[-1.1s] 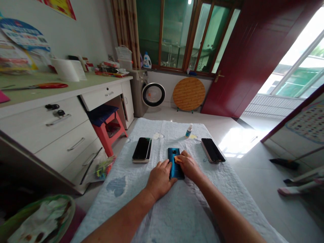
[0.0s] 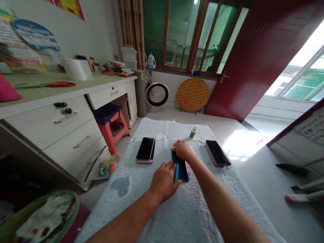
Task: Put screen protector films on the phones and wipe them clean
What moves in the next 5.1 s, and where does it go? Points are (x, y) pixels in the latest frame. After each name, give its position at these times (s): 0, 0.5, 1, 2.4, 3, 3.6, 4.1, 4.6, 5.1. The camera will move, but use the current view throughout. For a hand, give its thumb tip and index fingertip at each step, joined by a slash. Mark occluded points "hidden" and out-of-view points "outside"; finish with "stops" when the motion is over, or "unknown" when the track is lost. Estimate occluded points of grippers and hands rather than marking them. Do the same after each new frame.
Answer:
orange cleaning cloth: (174, 147) (184, 152) (189, 172) (176, 146) (171, 156) (180, 147) (181, 155) (180, 147) (171, 147)
right hand: (176, 148)/(175, 150) (184, 151)/(185, 154) (187, 172)/(190, 178) (176, 146)/(176, 148) (171, 156)/(170, 160) (181, 148)/(179, 149) (182, 156)/(179, 158) (181, 148)/(179, 149) (173, 148)/(172, 149)

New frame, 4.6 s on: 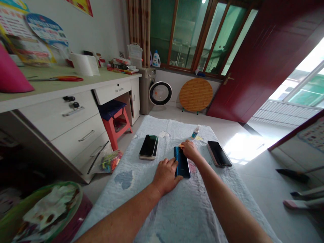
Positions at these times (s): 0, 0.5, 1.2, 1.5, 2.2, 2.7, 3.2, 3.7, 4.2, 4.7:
blue smartphone: (182, 161) (182, 162) (182, 162) (182, 162) (182, 162) (182, 161) (182, 162) (182, 162) (182, 168) (181, 157)
orange cleaning cloth: (182, 146) (174, 145) (175, 145) (180, 145) (188, 163) (190, 175) (187, 151) (175, 145) (173, 152) (176, 150)
left hand: (184, 178)/(179, 163) (183, 177)/(179, 163) (183, 177)/(179, 163) (183, 177)/(179, 163) (183, 177)/(179, 163) (182, 177)/(179, 163) (183, 177)/(179, 163) (182, 177)/(179, 163) (181, 176)/(173, 151) (178, 175)/(172, 151)
right hand: (183, 147)/(181, 148) (175, 146)/(174, 148) (176, 146)/(175, 148) (181, 146)/(179, 148) (188, 164)/(188, 167) (190, 178)/(190, 181) (186, 153)/(186, 155) (177, 146)/(175, 147) (172, 155)/(171, 157) (174, 171)/(175, 174)

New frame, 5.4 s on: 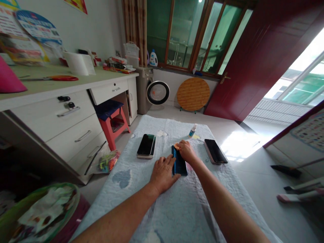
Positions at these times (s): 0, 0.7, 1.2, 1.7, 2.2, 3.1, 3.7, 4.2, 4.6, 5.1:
blue smartphone: (179, 160) (179, 161) (179, 161) (179, 160) (179, 160) (178, 155) (179, 167) (178, 154) (179, 164) (179, 161)
left hand: (180, 175)/(176, 159) (180, 175)/(177, 160) (180, 175)/(177, 160) (180, 175)/(177, 159) (180, 175)/(176, 157) (175, 172)/(171, 150) (178, 175)/(172, 150) (177, 174)/(170, 150) (178, 174)/(171, 152) (179, 174)/(177, 160)
right hand: (179, 148)/(176, 149) (179, 152)/(175, 152) (180, 149)/(177, 150) (183, 149)/(179, 149) (178, 152)/(175, 152) (173, 169)/(172, 175) (170, 152)/(170, 156) (172, 167)/(171, 170) (170, 152)/(170, 154) (172, 144)/(173, 147)

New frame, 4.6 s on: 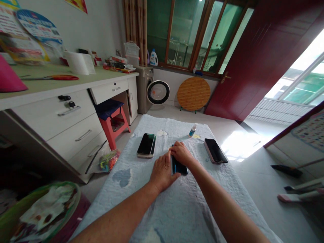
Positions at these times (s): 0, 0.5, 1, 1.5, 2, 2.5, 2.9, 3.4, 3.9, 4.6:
blue smartphone: (179, 163) (179, 160) (180, 158) (179, 159) (179, 159) (179, 163) (179, 160) (178, 153) (178, 163) (179, 156)
orange cleaning cloth: hidden (172, 144) (183, 145) (182, 149) (182, 147) (174, 149) (178, 145) hidden hidden hidden
left hand: (178, 173)/(171, 152) (179, 173)/(177, 159) (181, 173)/(177, 158) (180, 173)/(177, 158) (180, 174)/(177, 158) (178, 174)/(178, 159) (179, 174)/(177, 158) (177, 173)/(173, 150) (177, 173)/(171, 150) (175, 175)/(178, 160)
right hand: (170, 151)/(170, 153) (172, 143)/(173, 146) (183, 144)/(183, 146) (182, 151)/(179, 153) (182, 147)/(180, 150) (176, 151)/(174, 153) (178, 148)/(176, 151) (173, 164)/(169, 165) (173, 154)/(170, 156) (174, 174)/(169, 176)

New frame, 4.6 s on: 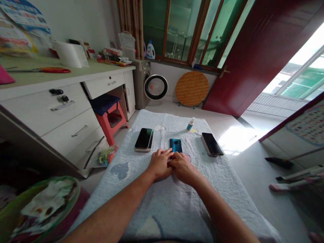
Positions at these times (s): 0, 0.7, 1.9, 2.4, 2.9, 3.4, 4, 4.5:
orange cleaning cloth: hidden (178, 167) (187, 168) (183, 149) (181, 142) (176, 160) (176, 138) (172, 151)
left hand: (172, 167)/(175, 153) (171, 161)/(175, 154) (173, 164)/(175, 154) (174, 166)/(176, 154) (174, 166)/(175, 154) (174, 165)/(174, 153) (174, 166)/(174, 153) (174, 165)/(171, 146)
right hand: (171, 167)/(166, 168) (179, 171)/(175, 173) (189, 169)/(185, 173) (184, 151)/(183, 155) (182, 144)/(178, 145) (178, 165)/(174, 164) (177, 141)/(175, 142) (173, 158)/(170, 156)

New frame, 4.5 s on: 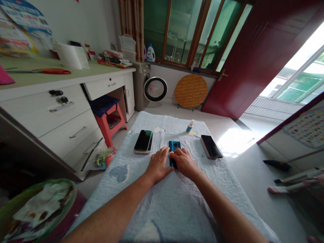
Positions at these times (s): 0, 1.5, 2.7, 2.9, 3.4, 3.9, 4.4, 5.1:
orange cleaning cloth: (172, 154) (195, 154) (201, 162) stops
left hand: (174, 168)/(171, 149) (173, 168)/(172, 153) (175, 169)/(173, 157) (175, 169)/(174, 157) (176, 166)/(176, 157) (175, 160)/(175, 151) (172, 160)/(171, 147) (169, 159)/(173, 148)
right hand: (172, 160)/(169, 158) (195, 155)/(194, 155) (180, 162)/(179, 162) (180, 162)/(179, 161) (182, 161)/(181, 153) (180, 163)/(176, 155) (174, 168)/(171, 159) (173, 167)/(178, 153)

